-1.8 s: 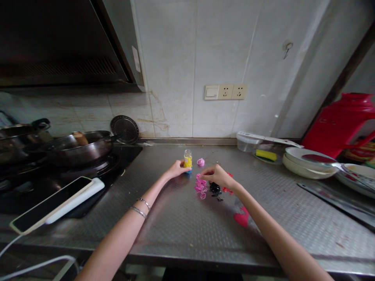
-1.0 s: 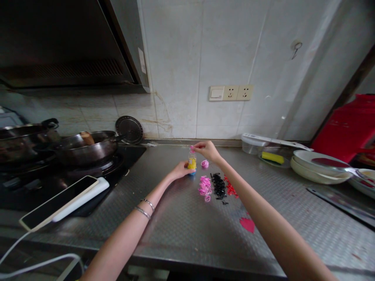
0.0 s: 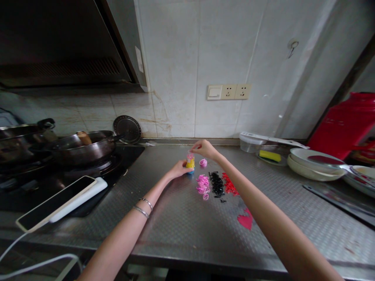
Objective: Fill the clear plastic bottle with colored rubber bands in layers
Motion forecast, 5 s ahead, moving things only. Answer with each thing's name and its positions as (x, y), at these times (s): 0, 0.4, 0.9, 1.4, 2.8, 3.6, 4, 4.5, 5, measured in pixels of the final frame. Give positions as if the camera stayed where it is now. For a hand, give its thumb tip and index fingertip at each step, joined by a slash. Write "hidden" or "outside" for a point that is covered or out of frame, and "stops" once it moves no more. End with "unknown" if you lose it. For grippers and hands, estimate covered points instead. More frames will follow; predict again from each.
bunch of pink rubber bands: hidden hidden (203, 178) (202, 176) (191, 150) (191, 155) stops
right hand: (191, 151)/(192, 151) (201, 158)/(200, 158) (205, 178)/(203, 177) (205, 175)/(203, 175) (192, 153)/(191, 151) (195, 146)/(193, 147) (205, 171)/(203, 170) (206, 180)/(203, 179) (207, 173)/(205, 174)

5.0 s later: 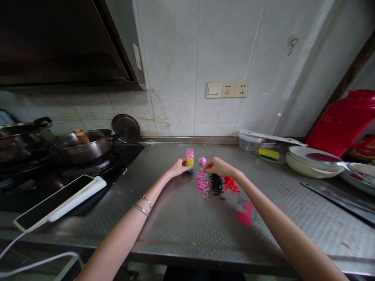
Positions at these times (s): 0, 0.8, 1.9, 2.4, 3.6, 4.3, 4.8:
bunch of pink rubber bands: (203, 170) (191, 145) (190, 152) (190, 152) hidden hidden hidden
bunch of pink rubber bands: hidden hidden hidden (201, 176) (192, 148) (190, 152) (190, 152)
right hand: (206, 171)/(204, 172) (194, 149)/(190, 148) (201, 152)/(198, 150) (204, 179)/(200, 174) (198, 147)/(196, 147) (189, 146)/(188, 146) (192, 159)/(191, 150)

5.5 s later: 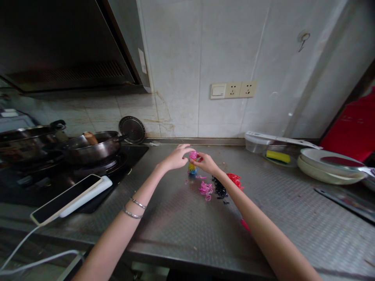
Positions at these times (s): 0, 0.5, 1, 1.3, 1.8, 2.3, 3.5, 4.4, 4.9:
left hand: (185, 159)/(195, 150) (186, 158)/(195, 160) (181, 159)/(185, 159) (187, 172)/(189, 170) (187, 174)/(187, 174) (188, 185)/(186, 184) (192, 160)/(191, 161) (191, 157)/(192, 146) (196, 170)/(191, 155)
right hand: (192, 162)/(193, 159) (191, 162)/(193, 161) (192, 162)/(194, 161) (192, 163)/(193, 159) (197, 163)/(197, 152) (208, 178)/(200, 175) (206, 178)/(199, 178) (206, 171)/(203, 171) (207, 160)/(206, 159)

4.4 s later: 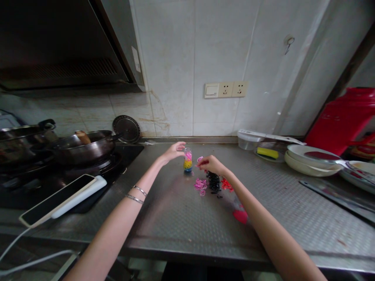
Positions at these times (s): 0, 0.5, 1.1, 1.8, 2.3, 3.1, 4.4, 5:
bunch of pink rubber bands: hidden hidden hidden hidden hidden (199, 184) (196, 162) (188, 147)
left hand: (186, 154)/(187, 144) (191, 167)/(186, 153) (189, 168)/(184, 155) (191, 166)/(188, 158) (191, 166)/(190, 160) stops
right hand: (201, 168)/(197, 168) (201, 157)/(201, 156) (191, 145)/(187, 143) (193, 175)/(195, 175) (197, 161)/(197, 163) (202, 180)/(198, 174) (197, 163)/(197, 163) (190, 151)/(188, 148)

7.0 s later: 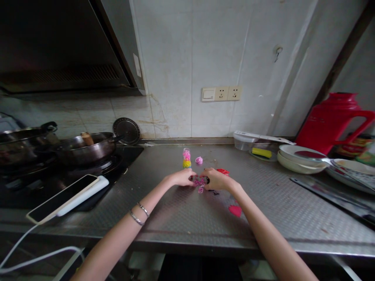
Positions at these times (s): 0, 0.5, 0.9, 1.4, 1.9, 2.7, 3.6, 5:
bunch of pink rubber bands: (198, 183) (198, 181) (197, 166) (188, 146) (187, 150) stops
left hand: (196, 185)/(197, 183) (198, 184)/(196, 186) (193, 166)/(194, 168) (187, 146)/(187, 148) (186, 150)/(187, 150) (191, 148)/(192, 140) (192, 164)/(190, 161) (192, 164)/(190, 161)
right hand: (205, 187)/(200, 179) (205, 182)/(202, 183) (203, 180)/(202, 181) (203, 180)/(203, 182) (203, 180)/(203, 182) (204, 181)/(202, 182) (199, 162)/(196, 162) (201, 174)/(194, 169)

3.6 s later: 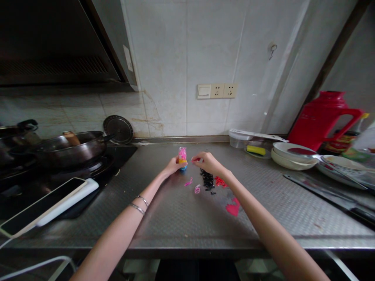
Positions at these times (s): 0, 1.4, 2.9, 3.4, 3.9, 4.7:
left hand: (188, 164)/(186, 160) (188, 164)/(186, 161) (184, 175)/(186, 177) (186, 176)/(186, 178) (184, 176)/(184, 178) (184, 162)/(184, 164)
right hand: (196, 162)/(192, 162) (197, 174)/(190, 169) (195, 180)/(193, 181) stops

